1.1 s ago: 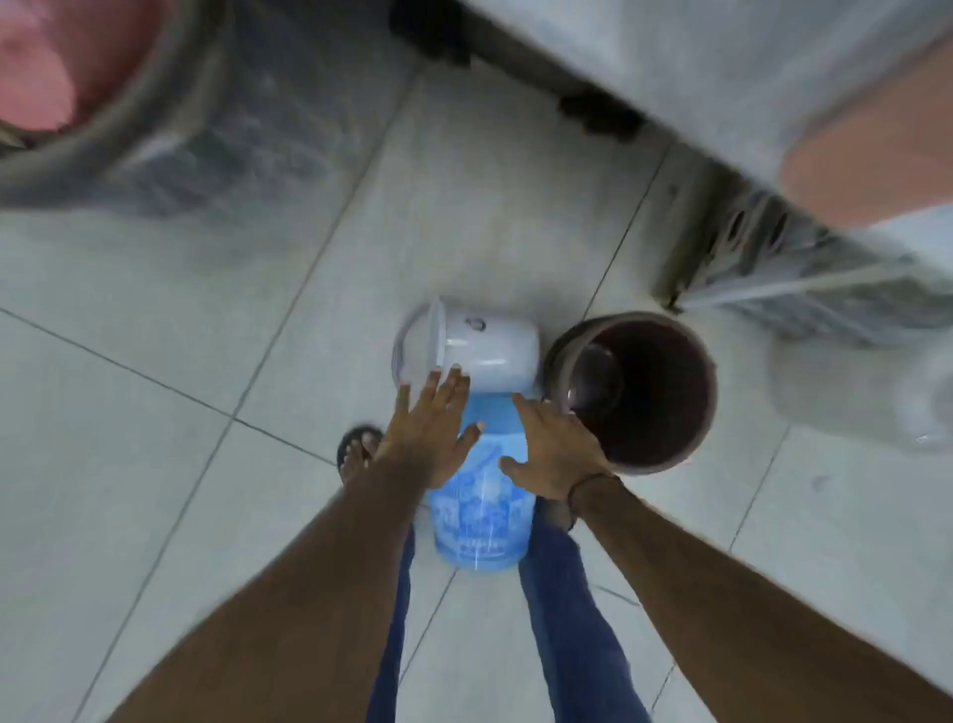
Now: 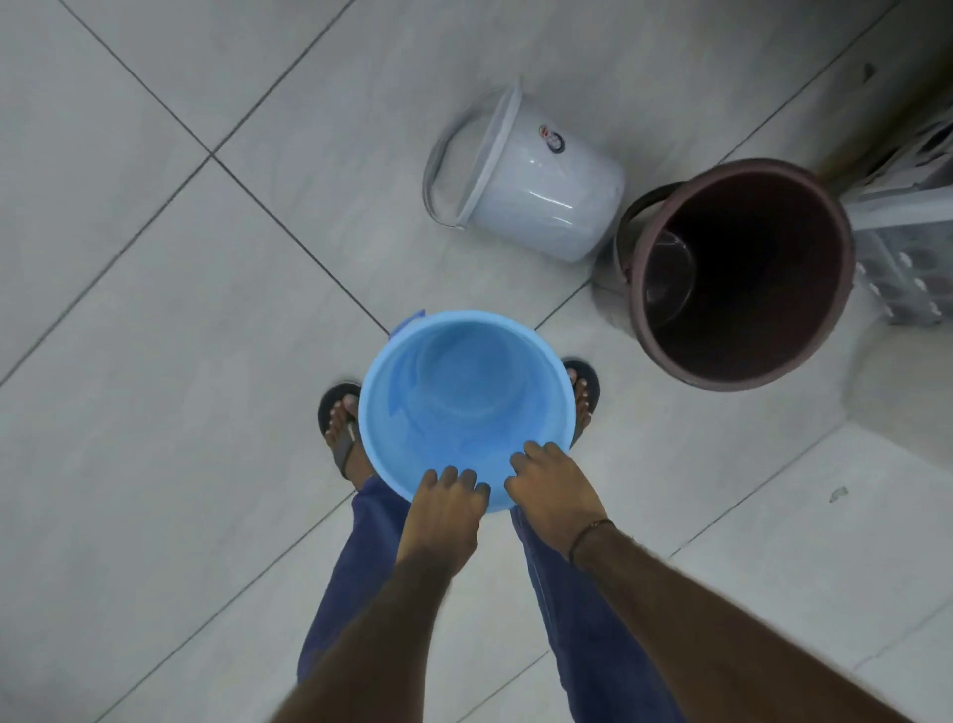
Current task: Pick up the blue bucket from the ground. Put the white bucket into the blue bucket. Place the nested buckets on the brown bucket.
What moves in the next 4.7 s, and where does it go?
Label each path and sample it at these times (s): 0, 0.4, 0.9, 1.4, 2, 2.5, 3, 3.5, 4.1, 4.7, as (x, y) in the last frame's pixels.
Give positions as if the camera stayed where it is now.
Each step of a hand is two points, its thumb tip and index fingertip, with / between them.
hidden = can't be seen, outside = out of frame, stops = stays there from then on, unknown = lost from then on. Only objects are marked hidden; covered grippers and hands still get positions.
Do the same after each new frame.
blue plastic bucket: (468, 408) (467, 413) (483, 418) (483, 418) (483, 418) (483, 418) (480, 408) (477, 397) (492, 432) (834, 322)
white plastic bucket: (539, 179) (539, 179) (541, 170) (480, 137) (473, 178) (490, 179) (494, 418) (476, 389) (496, 430) (846, 308)
left hand: (461, 513)/(470, 502) (480, 447)/(477, 425) (490, 188)/(473, 166) (461, 187)/(467, 186) (419, 182)/(373, 154) (390, 159)/(345, 123) (371, 499)/(327, 475) (408, 396)/(373, 354) (425, 389)/(415, 335) outside
right hand: (531, 488)/(524, 486) (582, 425)/(552, 406) (526, 135)/(497, 100) (533, 152)/(520, 155) (518, 173)/(561, 152) (599, 241)/(591, 208) (630, 526)/(638, 457) (549, 426)/(581, 390) (654, 475)/(643, 466) outside

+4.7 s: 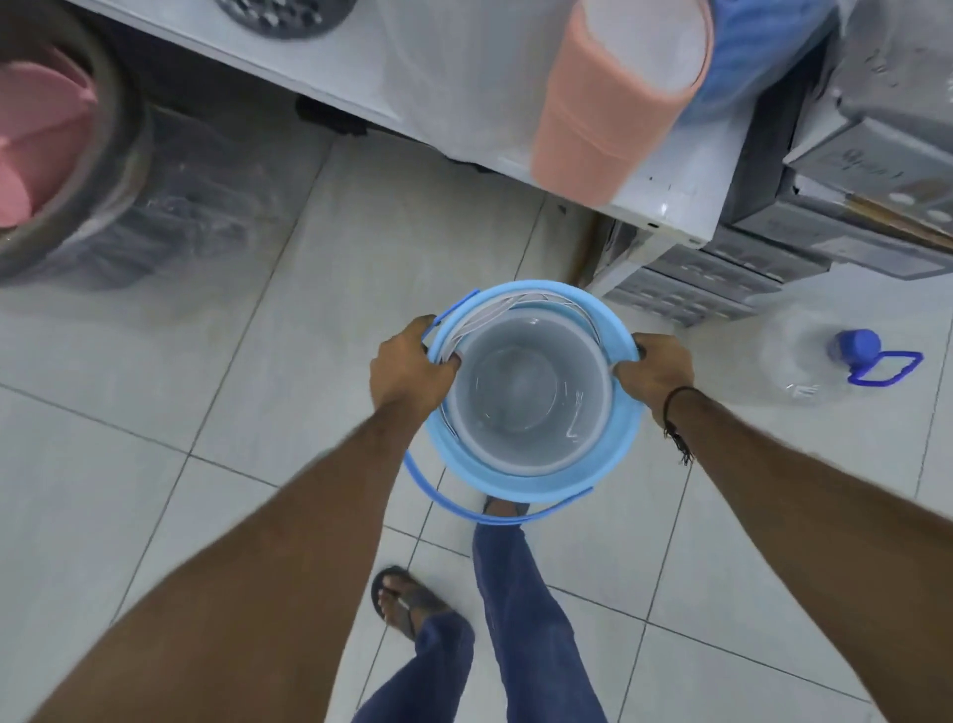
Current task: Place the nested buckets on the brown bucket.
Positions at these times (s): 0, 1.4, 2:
blue plastic bucket: (533, 394) outside hidden
white plastic bucket: (527, 388) outside hidden
left hand: (459, 353)/(439, 318) outside unknown
right hand: (625, 376)/(612, 370) outside unknown

